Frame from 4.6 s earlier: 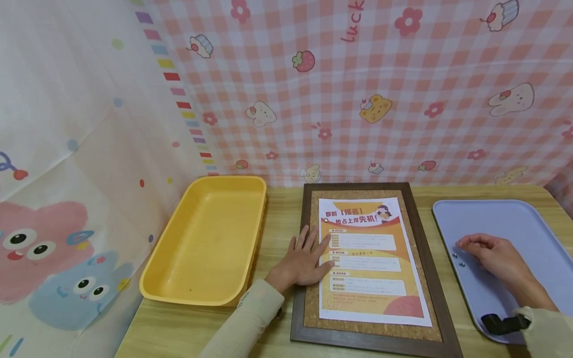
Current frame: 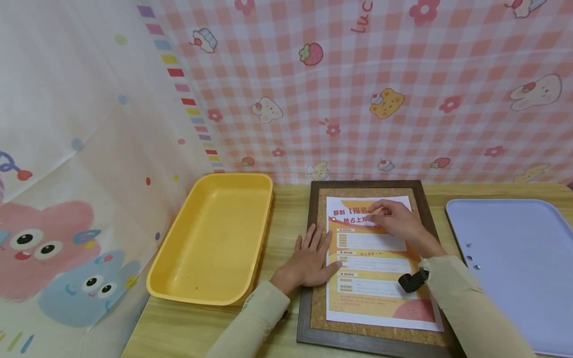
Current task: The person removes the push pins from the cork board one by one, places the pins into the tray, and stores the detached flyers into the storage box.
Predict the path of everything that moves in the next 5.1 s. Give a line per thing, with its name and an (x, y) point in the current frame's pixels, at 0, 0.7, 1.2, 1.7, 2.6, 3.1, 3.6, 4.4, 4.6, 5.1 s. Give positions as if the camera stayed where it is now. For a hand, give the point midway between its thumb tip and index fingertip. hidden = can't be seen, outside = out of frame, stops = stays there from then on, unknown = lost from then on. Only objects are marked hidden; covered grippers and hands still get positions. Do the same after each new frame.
right hand: (362, 213) (341, 214) (333, 216) stops

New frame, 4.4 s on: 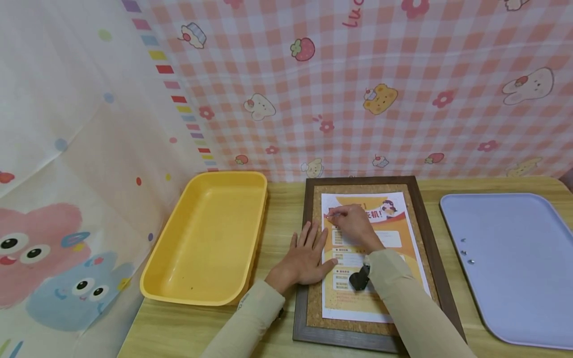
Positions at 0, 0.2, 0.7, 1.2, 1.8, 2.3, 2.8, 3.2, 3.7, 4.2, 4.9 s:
small silver push pin: (329, 216) (329, 216) (328, 217) (332, 217) (344, 218) (362, 214) (383, 215) (397, 217) (419, 221) (445, 228) (476, 246)
right hand: (326, 215) (327, 216) (327, 215) (330, 216) (340, 216) (355, 213) (375, 214) (388, 215) (410, 217) (434, 223) (463, 241)

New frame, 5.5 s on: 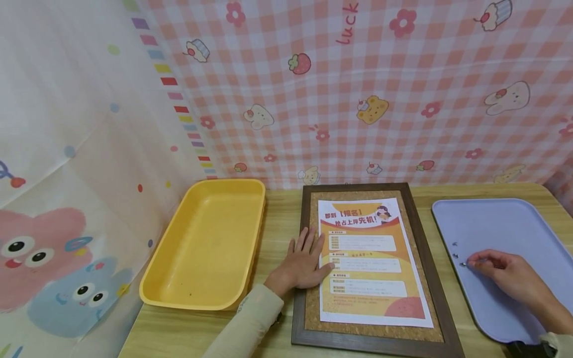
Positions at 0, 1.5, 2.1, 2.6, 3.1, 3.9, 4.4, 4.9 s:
right hand: (459, 256) (421, 230) (393, 219) (391, 216) (388, 214) (390, 228) stops

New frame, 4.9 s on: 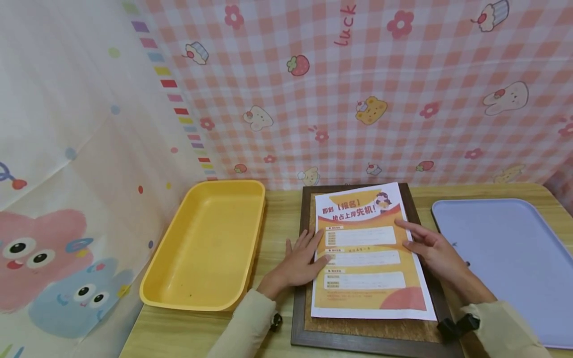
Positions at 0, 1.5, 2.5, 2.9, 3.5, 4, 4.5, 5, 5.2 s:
orange and white printed flyer: (365, 249) (331, 236) (277, 231) (262, 231) (248, 230) (232, 232) (219, 237) (211, 240) (211, 241)
left hand: (323, 237) (289, 223) (246, 221) (231, 222) (217, 221) (204, 221) (193, 224) (188, 226) (188, 227)
right hand: (391, 226) (363, 214) (314, 209) (298, 211) (282, 212) (267, 215) (254, 223) (246, 228) (244, 228)

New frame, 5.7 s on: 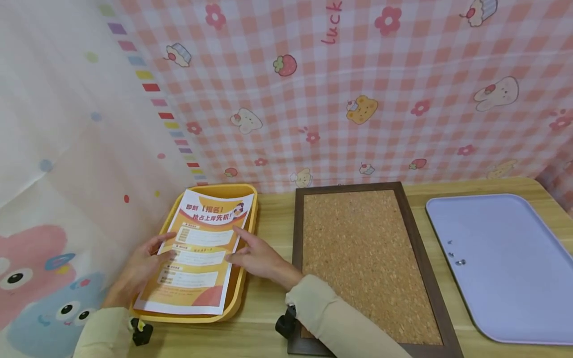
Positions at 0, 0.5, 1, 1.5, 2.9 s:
orange and white printed flyer: (200, 250) (202, 257) (205, 259) (205, 259) (212, 257)
left hand: (181, 238) (185, 241) (185, 241) (182, 242) (216, 228)
right hand: (230, 237) (227, 239) (226, 241) (226, 241) (290, 223)

